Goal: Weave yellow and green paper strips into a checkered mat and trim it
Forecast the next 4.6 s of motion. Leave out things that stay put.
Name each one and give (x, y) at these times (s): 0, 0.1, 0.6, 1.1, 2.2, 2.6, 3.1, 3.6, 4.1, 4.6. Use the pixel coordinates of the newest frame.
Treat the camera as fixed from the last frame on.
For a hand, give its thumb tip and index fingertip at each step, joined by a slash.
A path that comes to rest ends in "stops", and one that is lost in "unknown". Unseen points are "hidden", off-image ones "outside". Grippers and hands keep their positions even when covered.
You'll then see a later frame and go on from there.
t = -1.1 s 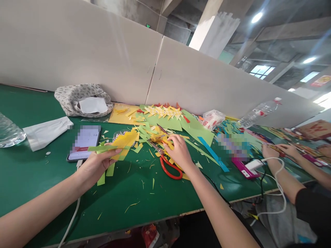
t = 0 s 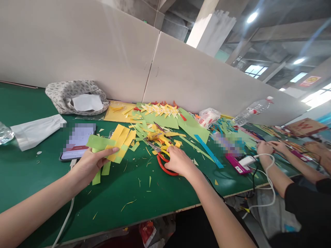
red and yellow handled scissors: (162, 158) (164, 156) (166, 150) (153, 162) (145, 163) (144, 163) (140, 167) (139, 167) (138, 168) (138, 169)
left hand: (119, 149)/(117, 146) (118, 148)/(117, 144) (118, 147)/(117, 143) (118, 151)/(119, 144) (114, 142)/(115, 141) (122, 154)/(121, 149) (122, 153)/(122, 147) (123, 154)/(123, 147) stops
right hand: (170, 163)/(168, 156) (171, 161)/(170, 159) (172, 147)/(158, 158) (147, 171)/(152, 154) (138, 172)/(149, 152) (136, 171)/(149, 151) (133, 175)/(146, 153) (131, 176)/(145, 153) (129, 178)/(144, 153) (129, 179)/(144, 157)

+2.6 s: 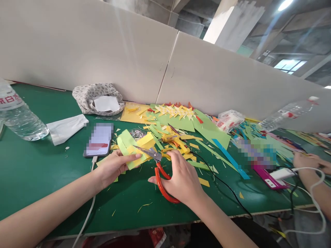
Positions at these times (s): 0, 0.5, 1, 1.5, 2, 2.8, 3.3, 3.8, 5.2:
red and yellow handled scissors: (161, 167) (158, 170) stops
right hand: (153, 174)/(165, 155) (149, 178)/(163, 156) (148, 179)/(161, 156) (146, 181)/(161, 156) (146, 182)/(160, 161) (146, 183)/(161, 169) stops

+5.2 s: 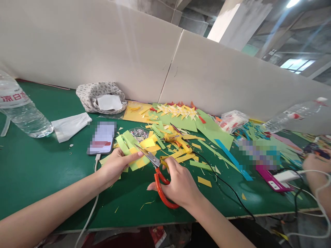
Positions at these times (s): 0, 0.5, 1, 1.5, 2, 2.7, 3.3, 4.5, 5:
yellow and green woven paper mat: (135, 151) (135, 151) (137, 149) (146, 168) (147, 164) (143, 166) (139, 169) (141, 174) (142, 173)
red and yellow handled scissors: (159, 172) (161, 171) (178, 154) (173, 156) (182, 152) (179, 155) (183, 168) (196, 173) (196, 173)
left hand: (143, 153)/(144, 146) (144, 151)/(144, 147) (141, 150)/(138, 146) (151, 170)/(150, 165) (151, 167)/(154, 158) (130, 161)/(146, 160) (144, 173)/(147, 161) (145, 173)/(148, 163) (146, 171)/(146, 168)
right hand: (149, 181)/(164, 170) (152, 180)/(165, 169) (169, 154)/(172, 155) (162, 162)/(168, 157) (168, 159)/(173, 155) (165, 157)/(170, 158) (181, 169)/(190, 171) (157, 162)/(151, 162) (161, 163)/(156, 158)

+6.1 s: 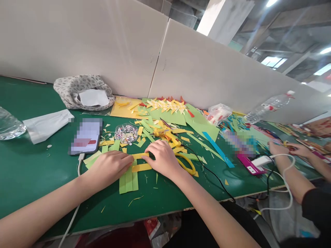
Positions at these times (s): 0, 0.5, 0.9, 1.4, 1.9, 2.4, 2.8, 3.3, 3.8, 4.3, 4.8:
yellow hot glue gun: (166, 134) (166, 134) (166, 134) (166, 134) (166, 134) (166, 134) (166, 134) (166, 134) (166, 134) (166, 133) (159, 133)
right hand: (142, 156)/(147, 155) (142, 151)/(143, 154) (146, 155)/(137, 148) (145, 164)/(136, 157) (153, 150)/(148, 144) (142, 154)/(137, 149) (139, 157)/(144, 151) (139, 150)/(140, 150) (149, 152)/(141, 149) (166, 135)/(172, 129) (162, 139)/(168, 132)

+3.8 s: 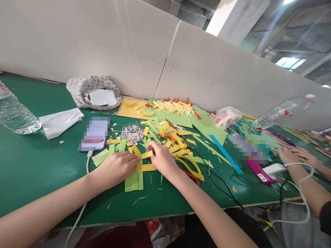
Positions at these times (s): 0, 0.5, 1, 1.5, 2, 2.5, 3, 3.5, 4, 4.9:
yellow hot glue gun: (171, 135) (172, 134) (165, 135) (157, 143) (158, 142) (158, 143) (164, 138) (168, 141) stops
left hand: (136, 163)/(140, 162) (137, 163)/(140, 162) (136, 163)/(139, 162) (137, 163)/(138, 163) (137, 163)/(138, 163) (136, 163)/(138, 164) (138, 162)/(136, 161) (134, 163)/(138, 161) (134, 163)/(140, 158) (141, 171)/(139, 164)
right hand: (154, 153)/(146, 150) (172, 136)/(179, 131) (168, 141)/(174, 134) (164, 147)/(166, 145) (165, 146)/(168, 145) (164, 147)/(167, 147) (168, 145)/(174, 143) (155, 163)/(149, 166) (155, 163)/(151, 167) (153, 166)/(157, 162)

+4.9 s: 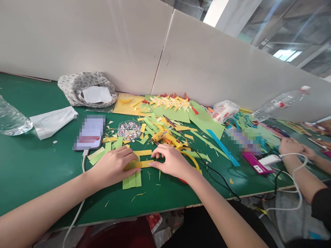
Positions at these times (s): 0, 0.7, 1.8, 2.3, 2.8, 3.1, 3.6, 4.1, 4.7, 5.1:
yellow hot glue gun: (165, 137) (165, 137) (155, 144) (155, 143) (155, 143) (163, 137) stops
left hand: (138, 167)/(136, 161) (137, 166)/(136, 162) (133, 166)/(133, 163) (134, 167)/(133, 163) (134, 166)/(133, 163) (137, 166)/(134, 162) (137, 163)/(136, 162) (135, 162)/(137, 164) (131, 161)/(140, 164) (134, 159)/(132, 155)
right hand: (151, 163)/(154, 158) (150, 154)/(151, 157) (162, 147)/(163, 141) (165, 146)/(167, 146) (164, 146)/(168, 144) (162, 142)/(168, 140) (148, 161)/(154, 153) (150, 162)/(155, 155) (153, 162)/(155, 160) (153, 162)/(156, 162)

